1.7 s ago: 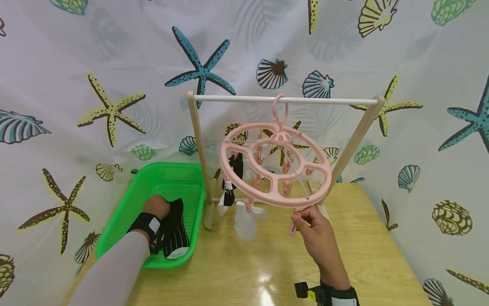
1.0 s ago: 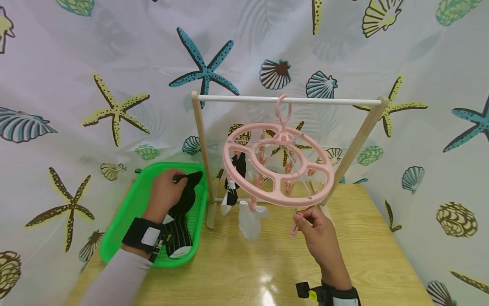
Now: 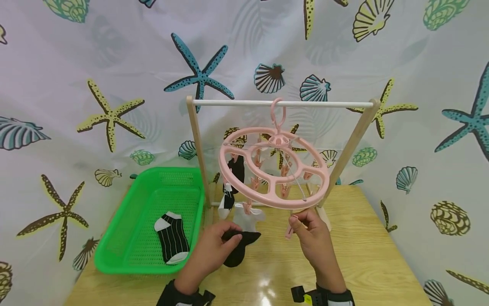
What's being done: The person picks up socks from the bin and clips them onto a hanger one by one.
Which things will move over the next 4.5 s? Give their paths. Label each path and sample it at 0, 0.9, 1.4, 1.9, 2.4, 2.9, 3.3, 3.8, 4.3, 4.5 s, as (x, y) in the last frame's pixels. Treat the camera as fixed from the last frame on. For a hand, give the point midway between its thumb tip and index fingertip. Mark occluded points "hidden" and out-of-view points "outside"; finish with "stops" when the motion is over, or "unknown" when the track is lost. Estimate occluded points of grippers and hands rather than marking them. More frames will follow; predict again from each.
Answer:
plain black sock: (238, 247) (276, 253) (278, 256) (278, 257) (276, 258) (277, 253) (274, 254) (275, 253) (271, 247) (278, 236)
left hand: (244, 230) (281, 234) (283, 230) (283, 230) (281, 230) (275, 223) (277, 204) (273, 201) stops

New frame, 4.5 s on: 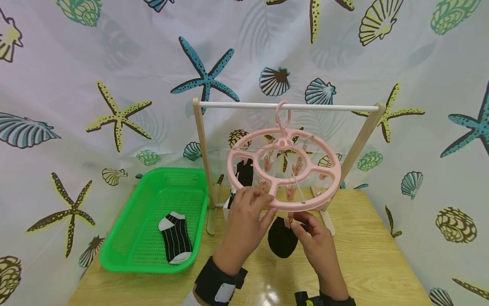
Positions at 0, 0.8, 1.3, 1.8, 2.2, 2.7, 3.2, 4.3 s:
plain black sock: (282, 238) (258, 230) stops
left hand: (276, 202) (270, 200) (265, 198) (260, 198) (257, 195) (252, 192) (250, 192) (240, 184)
right hand: (291, 214) (309, 220) (316, 220) (325, 211) (320, 205) (309, 205) (304, 213) (306, 215)

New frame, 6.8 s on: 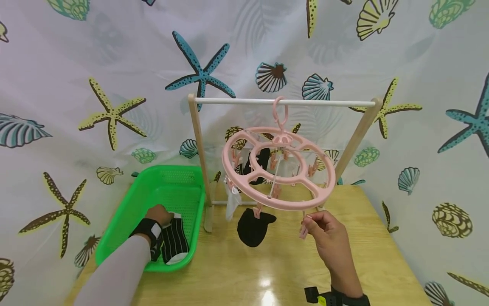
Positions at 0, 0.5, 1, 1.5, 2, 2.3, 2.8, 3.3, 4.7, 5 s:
black pinstriped sock with white trim: (174, 239) (179, 218) (195, 209) (217, 252) (249, 267) (267, 274) (281, 263) (288, 260) stops
left hand: (175, 215) (182, 196) (199, 201) (216, 227) (246, 246) (265, 255) (277, 245) (283, 238) stops
right hand: (303, 213) (303, 215) (301, 215) (299, 216) (296, 217) (292, 218) (290, 218) (290, 218) (289, 220) (287, 221)

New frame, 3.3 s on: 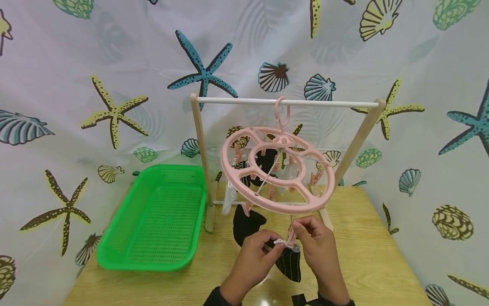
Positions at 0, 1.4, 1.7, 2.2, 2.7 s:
black pinstriped sock with white trim: (290, 261) (293, 258) (293, 259) (290, 257) (289, 251)
left hand: (284, 239) (287, 234) (285, 235) (279, 234) (272, 235)

